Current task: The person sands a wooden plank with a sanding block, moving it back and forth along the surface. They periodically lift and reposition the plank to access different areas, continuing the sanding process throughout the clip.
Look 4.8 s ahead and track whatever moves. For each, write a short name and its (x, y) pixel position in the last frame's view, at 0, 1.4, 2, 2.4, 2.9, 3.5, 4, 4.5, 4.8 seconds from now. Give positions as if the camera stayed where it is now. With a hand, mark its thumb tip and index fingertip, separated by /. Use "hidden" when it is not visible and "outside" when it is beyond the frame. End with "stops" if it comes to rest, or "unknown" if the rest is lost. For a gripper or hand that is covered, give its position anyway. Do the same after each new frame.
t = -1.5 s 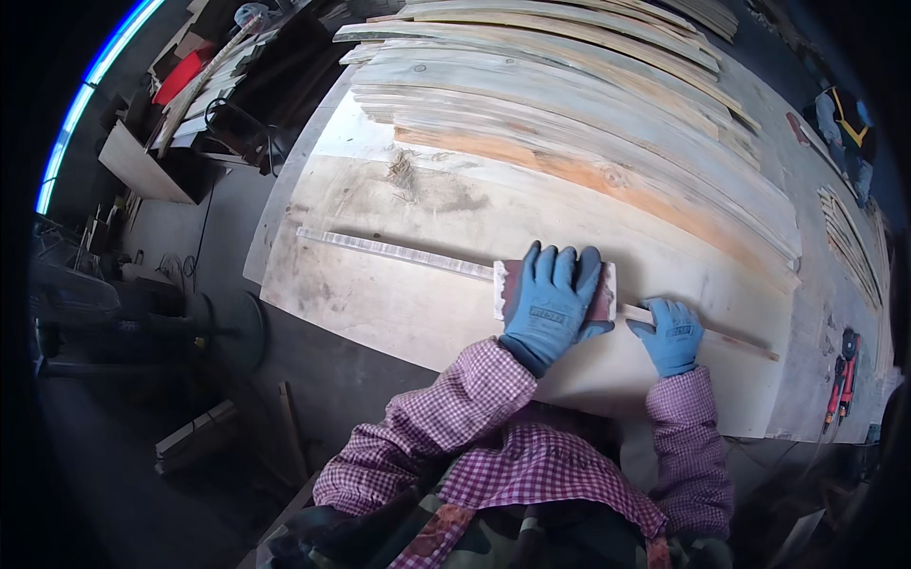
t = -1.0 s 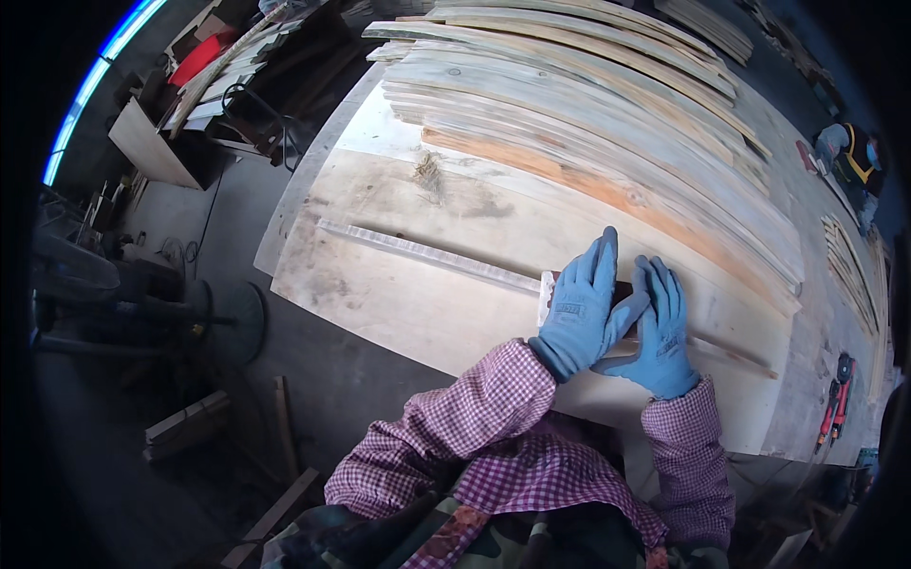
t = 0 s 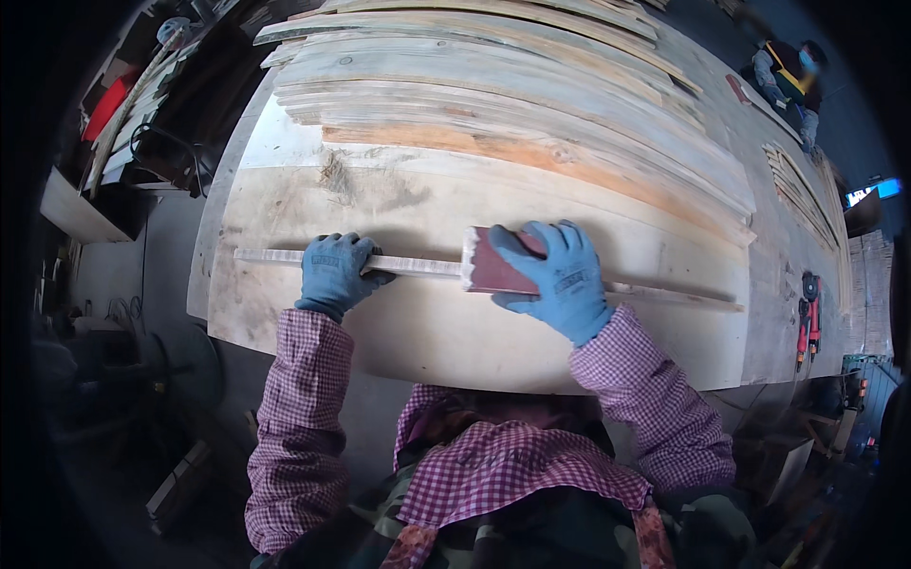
long narrow wooden plank: (453, 269) (530, 265) (525, 265) (530, 263) (537, 258) (521, 256) (507, 255) (518, 255) (530, 250)
maroon sanding block: (515, 262) (690, 271) (724, 279) (438, 236) (709, 286) (617, 268) (591, 276) (609, 286) (655, 269)
left hand: (385, 277)/(370, 256) (376, 270)/(356, 238) (376, 271)/(356, 241) (380, 270)/(361, 238) (369, 267)/(352, 232) (360, 265)/(343, 230) (356, 263)/(341, 223) (355, 264)/(341, 224) (358, 267)/(342, 234)
right hand: (504, 297)/(502, 234) (669, 278)/(701, 262) (707, 279)/(732, 270) (434, 271)/(448, 211) (679, 279)/(719, 276) (600, 282)/(615, 254) (600, 284)/(588, 271) (611, 306)/(603, 285) (643, 289)/(665, 259)

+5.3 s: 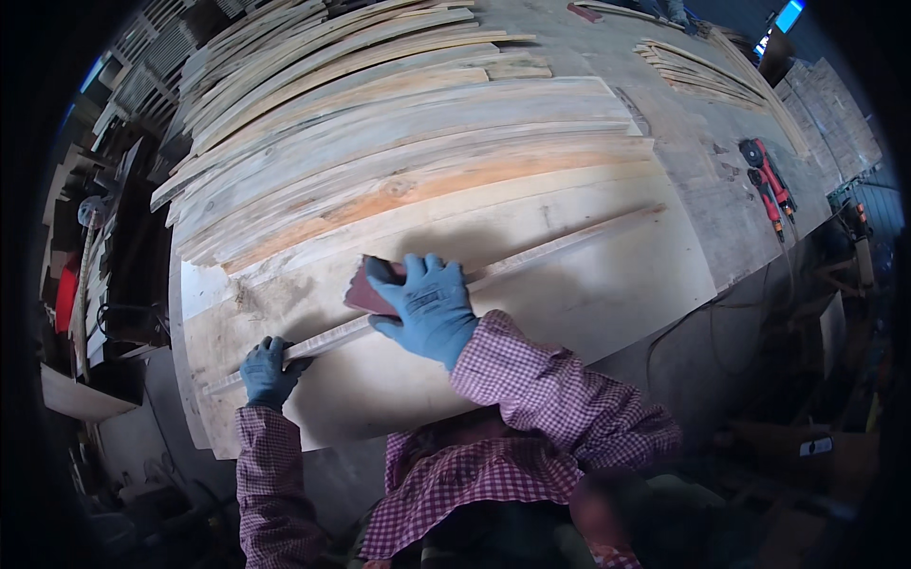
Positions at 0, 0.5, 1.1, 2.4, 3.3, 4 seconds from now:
long narrow wooden plank: (477, 279) (443, 292) (411, 306) (478, 269) (435, 293) (488, 278)
maroon sanding block: (390, 290) (649, 212) (537, 230) (552, 232) (513, 257) (570, 237)
left hand: (307, 360)/(288, 348) (312, 358)/(292, 347) (313, 360)/(293, 349) (395, 322)/(375, 306) (377, 332)/(360, 316) (381, 335)/(367, 319)
right hand: (386, 319)/(380, 264) (625, 225)/(654, 196) (524, 261)/(541, 212) (536, 253)/(562, 207) (500, 276)/(520, 220) (557, 259)/(580, 213)

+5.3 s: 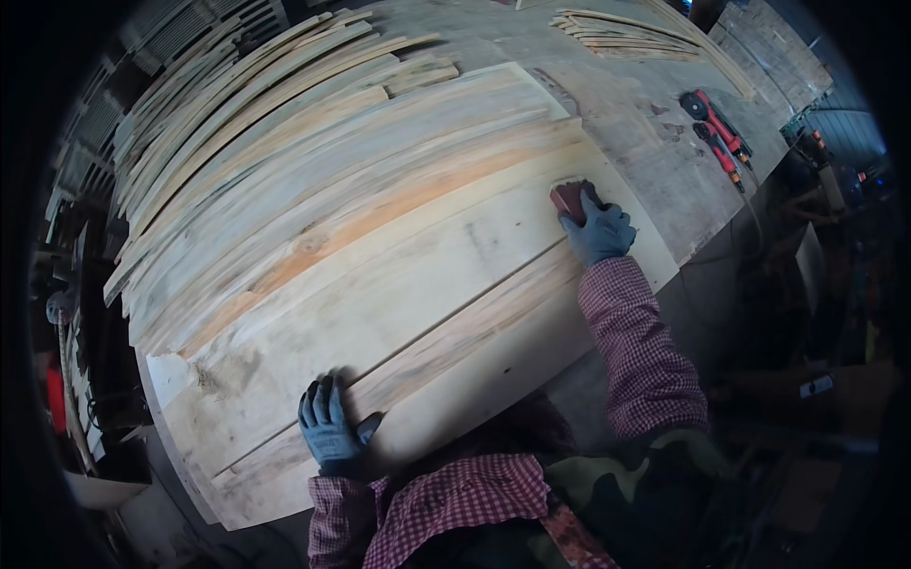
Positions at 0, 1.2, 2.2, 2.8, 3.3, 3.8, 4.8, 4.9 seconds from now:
long narrow wooden plank: (448, 341) (444, 343) (461, 331) (447, 341) (451, 346) (484, 311) (418, 367) (416, 368)
maroon sanding block: (576, 206) (502, 262) (584, 229) (619, 221) (594, 244) (410, 369) (565, 277) (577, 266)
left hand: (377, 414)/(336, 377) (374, 415)/(331, 379) (370, 414)/(331, 377) (375, 415)/(333, 379) (380, 418)/(336, 382) (371, 421)/(329, 380) (326, 446)/(290, 409) (328, 445)/(292, 408)
right hand: (556, 223)/(580, 190) (493, 291)/(504, 243) (559, 249)/(585, 218) (609, 234)/(633, 207) (595, 260)/(604, 207) (428, 392)/(397, 332) (558, 317)/(544, 255) (570, 309)/(558, 249)

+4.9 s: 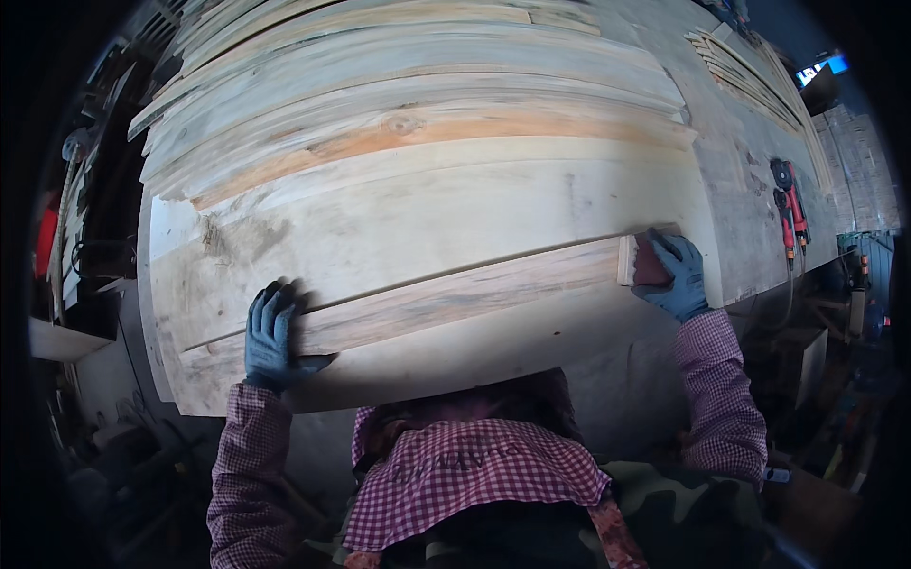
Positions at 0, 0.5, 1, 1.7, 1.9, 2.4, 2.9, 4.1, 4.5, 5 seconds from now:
long narrow wooden plank: (455, 296) (422, 300) (399, 306) (459, 290) (469, 288) (541, 260) (477, 285) (490, 291) stops
maroon sanding block: (648, 260) (485, 267) (455, 276) (507, 254) (645, 231) (432, 298) (619, 241) (662, 260) (673, 243) (674, 227)
left hand: (328, 348)/(304, 295) (320, 348)/(294, 297) (319, 346)/(293, 298) (319, 347)/(294, 298) (325, 346)/(298, 298) (319, 344)/(293, 298) (322, 344)/(297, 299) (315, 356)/(288, 305) (318, 352)/(289, 307) (320, 343)/(293, 290)
right hand: (623, 297)/(638, 236) (476, 302)/(487, 235) (461, 316)/(451, 236) (519, 276)/(510, 221) (638, 255)/(630, 205) (445, 325)/(432, 256) (615, 271)/(616, 213) (659, 282)/(664, 216) (674, 274)/(680, 214) (680, 249)/(674, 202)

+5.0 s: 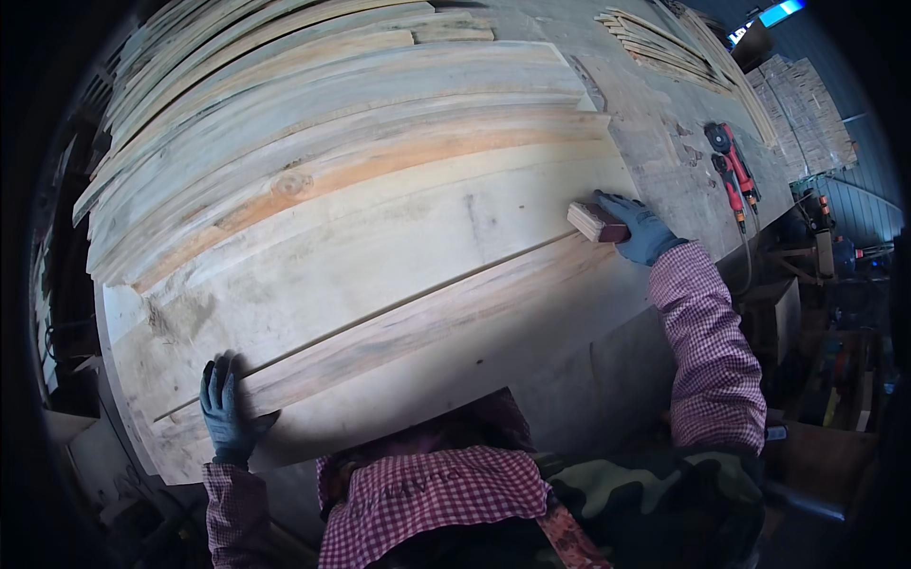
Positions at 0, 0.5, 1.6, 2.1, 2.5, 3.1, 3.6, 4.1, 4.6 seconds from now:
long narrow wooden plank: (420, 320) (413, 323) (344, 350) (415, 311) (395, 324) (363, 338) (396, 326) (410, 320) (299, 359)
maroon sanding block: (601, 222) (481, 276) (475, 292) (307, 372) (314, 367) (477, 279) (295, 380) (331, 368) (319, 374)
left hand: (270, 403)/(232, 359) (272, 406)/(233, 365) (282, 404)/(237, 359) (283, 405)/(220, 358) (330, 420)/(315, 350) (523, 304)/(530, 242) (320, 387)/(303, 337) (382, 365)/(357, 311) (361, 343)/(314, 304)
right hand: (611, 243)/(597, 196) (500, 280)/(471, 242) (500, 323)/(481, 260) (331, 401)/(296, 342) (528, 223)/(542, 184) (542, 213)/(547, 183) (549, 217)/(558, 188) (570, 212)/(573, 185) (533, 206)/(535, 175)

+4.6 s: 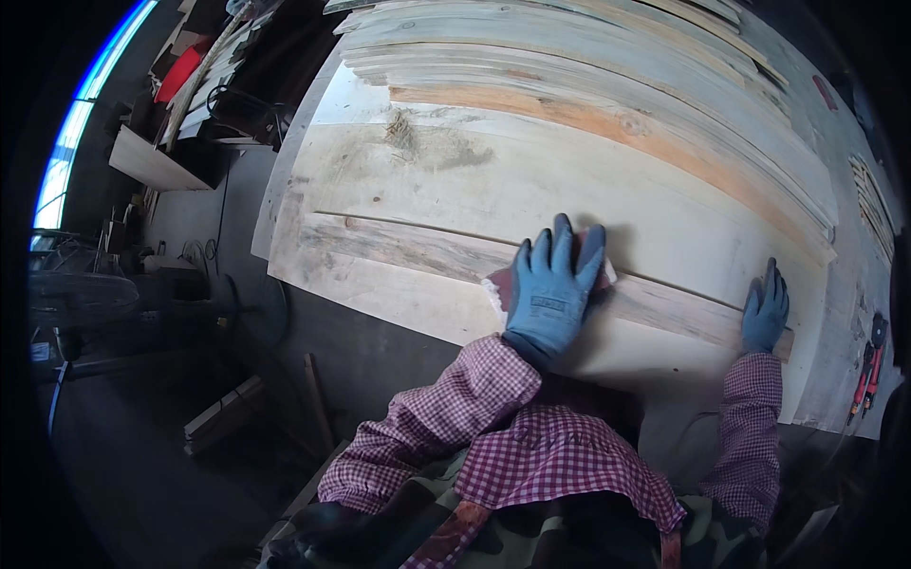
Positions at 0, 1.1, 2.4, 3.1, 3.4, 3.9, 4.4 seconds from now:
long narrow wooden plank: (491, 262) (534, 271) (517, 270) (523, 267) (542, 272) (535, 278) (531, 276)
maroon sanding block: (549, 286) (339, 237) (295, 248) (302, 253) (440, 310) (326, 258) (323, 256)
left hand: (602, 288)/(597, 228) (368, 224)/(330, 189) (315, 229)/(277, 215) (323, 231)/(289, 210) (490, 304)/(461, 250) (354, 237)/(322, 201) (351, 246)/(323, 206)
right hand: (758, 282)/(773, 260) (727, 274)/(742, 249) stops

